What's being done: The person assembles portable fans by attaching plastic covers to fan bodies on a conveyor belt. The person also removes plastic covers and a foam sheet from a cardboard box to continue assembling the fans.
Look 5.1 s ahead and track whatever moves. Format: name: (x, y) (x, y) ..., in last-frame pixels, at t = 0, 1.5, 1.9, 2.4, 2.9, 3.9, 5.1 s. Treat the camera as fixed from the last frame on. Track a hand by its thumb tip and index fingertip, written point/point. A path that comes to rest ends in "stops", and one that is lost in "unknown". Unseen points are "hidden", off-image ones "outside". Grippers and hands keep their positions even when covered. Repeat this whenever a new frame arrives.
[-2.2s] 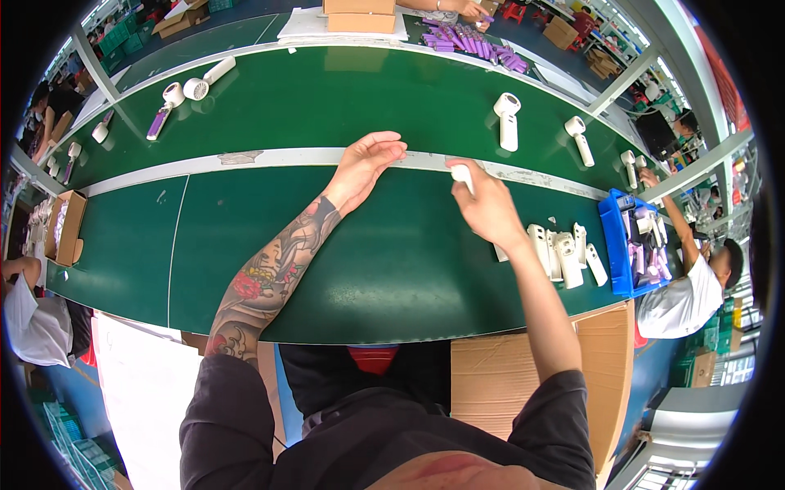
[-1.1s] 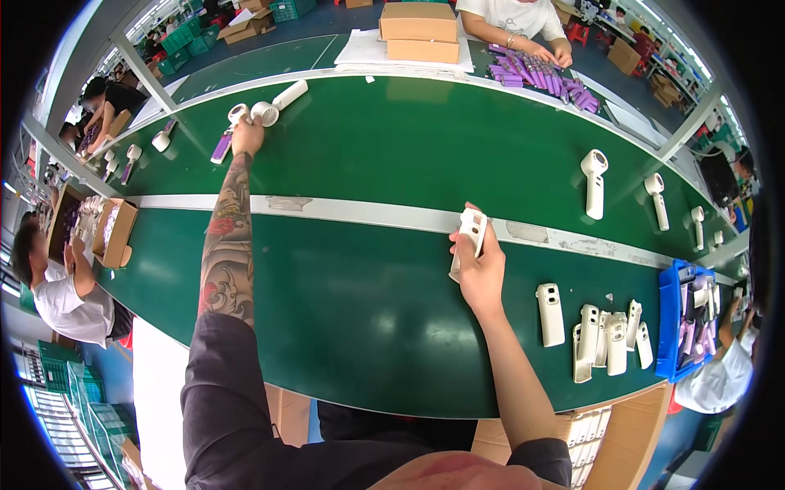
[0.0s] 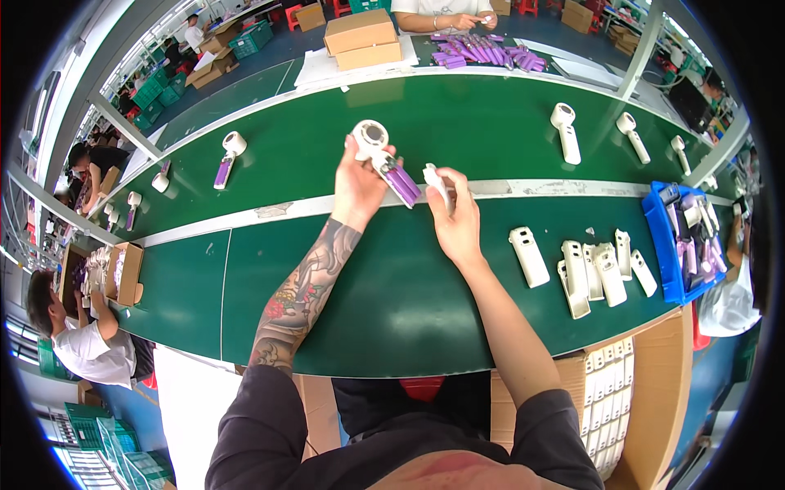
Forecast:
white fan body with purple battery: (384, 159) (414, 172) (450, 164) (592, 139) stops
white fan body with purple battery: (228, 158) (228, 158) (228, 158) (228, 158) (247, 148) (351, 158) (420, 172)
white plastic handle cover: (437, 187) (428, 189) (452, 180) (598, 153) stops
white plastic handle cover: (529, 256) (529, 256) (529, 256) (506, 243) (380, 216) (433, 187) (423, 196)
left hand: (345, 137)/(374, 136) (436, 199)/(437, 181) (405, 173)/(420, 173) (404, 177)/(411, 171) (260, 162)/(238, 153) (346, 151)/(364, 151) (424, 190)/(429, 168)
right hand: (433, 190)/(441, 174) (432, 209)/(443, 193) (464, 180)/(452, 176) (504, 247)/(502, 210) (401, 221)/(391, 197) (434, 196)/(434, 178) (423, 208)/(437, 171)

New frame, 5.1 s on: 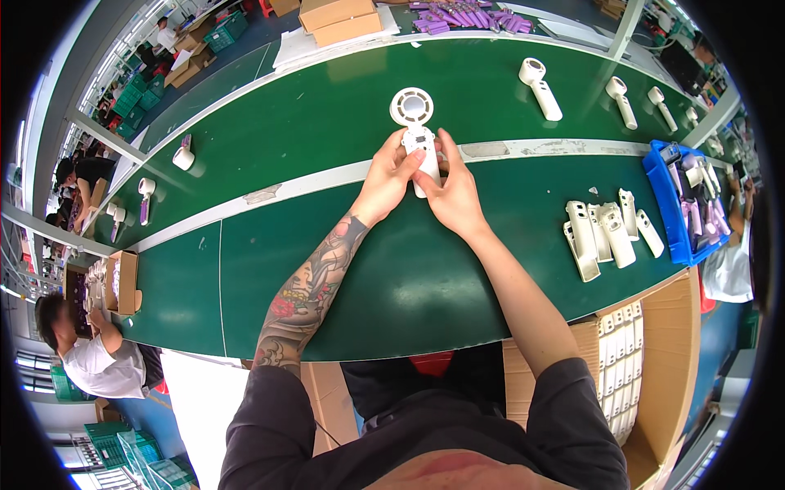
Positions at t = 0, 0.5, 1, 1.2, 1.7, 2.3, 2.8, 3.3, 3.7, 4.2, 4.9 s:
white fan body with purple battery: (417, 135) (410, 136) (444, 136) (448, 136) (557, 89) stops
white fan body with purple battery: (184, 153) (184, 153) (184, 153) (184, 153) (184, 153) (184, 153) (184, 153) (184, 153) (184, 153) (184, 153) (227, 123)
white plastic handle cover: (422, 160) (425, 157) (451, 161) (453, 158) (558, 102) stops
white plastic handle cover: (650, 233) (650, 233) (650, 233) (650, 233) (650, 233) (649, 234) (610, 145) (397, 151) (403, 147) (398, 169) (398, 165)
left hand: (423, 155)/(425, 133) (438, 177)/(428, 144) (451, 180)/(441, 139) (440, 166)/(437, 136) (409, 151)/(418, 139) (412, 156)/(424, 150) (410, 158)/(422, 152) (387, 148)/(395, 137) (393, 151)/(401, 141) (328, 125)/(318, 118) (253, 123)/(238, 130)
right hand: (422, 174)/(433, 135) (430, 182)/(428, 151) (453, 160)/(432, 154) (461, 152)/(439, 149) (500, 139)/(501, 127) (646, 215)/(640, 196) (602, 159)/(601, 140) (398, 161)/(396, 150) (408, 159)/(406, 150) (414, 160)/(410, 151) (414, 162)/(410, 154)

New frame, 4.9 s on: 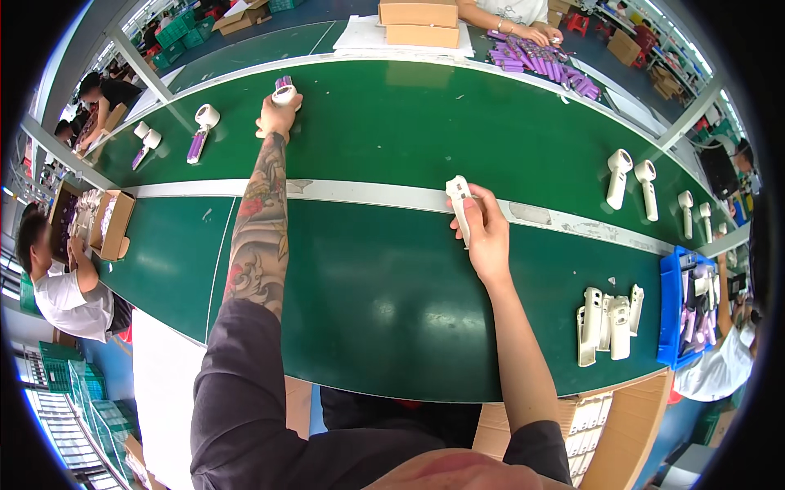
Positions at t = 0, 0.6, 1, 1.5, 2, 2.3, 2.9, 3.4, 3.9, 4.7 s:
white fan body with purple battery: (283, 93) (423, 148) (475, 196) (464, 210) (493, 213) (489, 197) (528, 180) (578, 166) stops
white fan body with purple battery: (202, 131) (202, 131) (202, 131) (202, 131) (202, 131) (202, 131) (202, 131) (202, 131) (202, 131) (250, 120)
white plastic handle cover: (460, 208) (500, 203) (490, 215) (470, 219) (493, 223) (490, 212) (525, 197) (585, 188) stops
white plastic handle cover: (635, 310) (635, 310) (635, 310) (635, 310) (635, 310) (635, 310) (635, 310) (635, 310) (652, 277) (427, 203)
left hand: (304, 98)/(285, 100) (365, 110)/(388, 111) (406, 144)/(439, 148) (433, 164)/(445, 146) (469, 210)/(473, 167) (471, 213)/(472, 182) (440, 168)/(459, 170) (455, 198)/(462, 188) (446, 198)/(454, 193) (260, 139)/(243, 129)
right hand: (467, 204)/(464, 192) (474, 193)/(480, 180) (461, 202)/(474, 183) (459, 210)/(464, 188) (465, 213)/(482, 192) (463, 213)/(476, 195) (500, 189)/(490, 180) (586, 225)/(582, 210) (644, 261)/(652, 254) (426, 189)/(434, 179)

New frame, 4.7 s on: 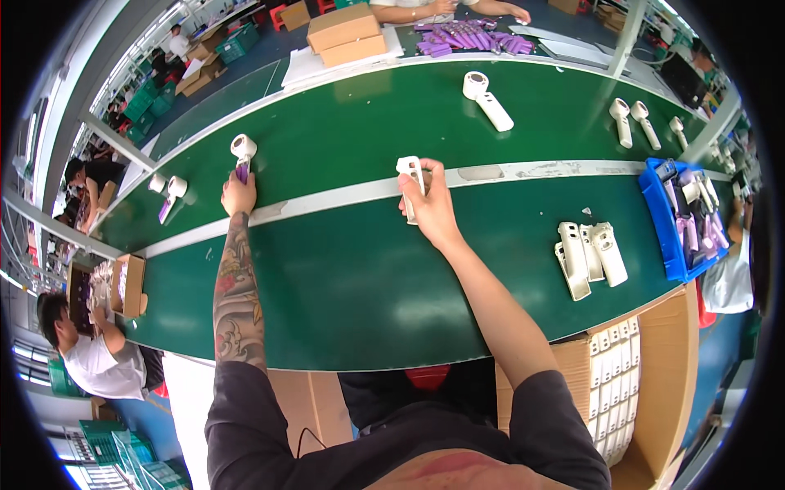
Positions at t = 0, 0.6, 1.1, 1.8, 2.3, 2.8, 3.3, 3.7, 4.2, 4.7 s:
white fan body with purple battery: (243, 160) (316, 113) (383, 154) (379, 160) (383, 163) (386, 165) (408, 157) (451, 124) stops
white plastic handle cover: (411, 187) (437, 176) (431, 178) (403, 182) (395, 183) (397, 182) (412, 179) (460, 137) stops
left hand: (253, 178)/(235, 174) (315, 148)/(326, 123) (379, 158)/(398, 151) (391, 167)/(400, 152) (398, 178)/(399, 155) (414, 196)/(406, 163) (387, 169)/(391, 157) (403, 169)/(415, 163) (393, 426)/(381, 422) (324, 488)/outside
right hand: (407, 177)/(413, 169) (446, 160)/(436, 157) (435, 166)/(435, 155) (406, 188)/(412, 163) (401, 194)/(415, 159) (406, 204)/(404, 173) (418, 184)/(411, 168) (474, 153)/(472, 152) (453, 165)/(445, 155) (453, 167)/(442, 159)

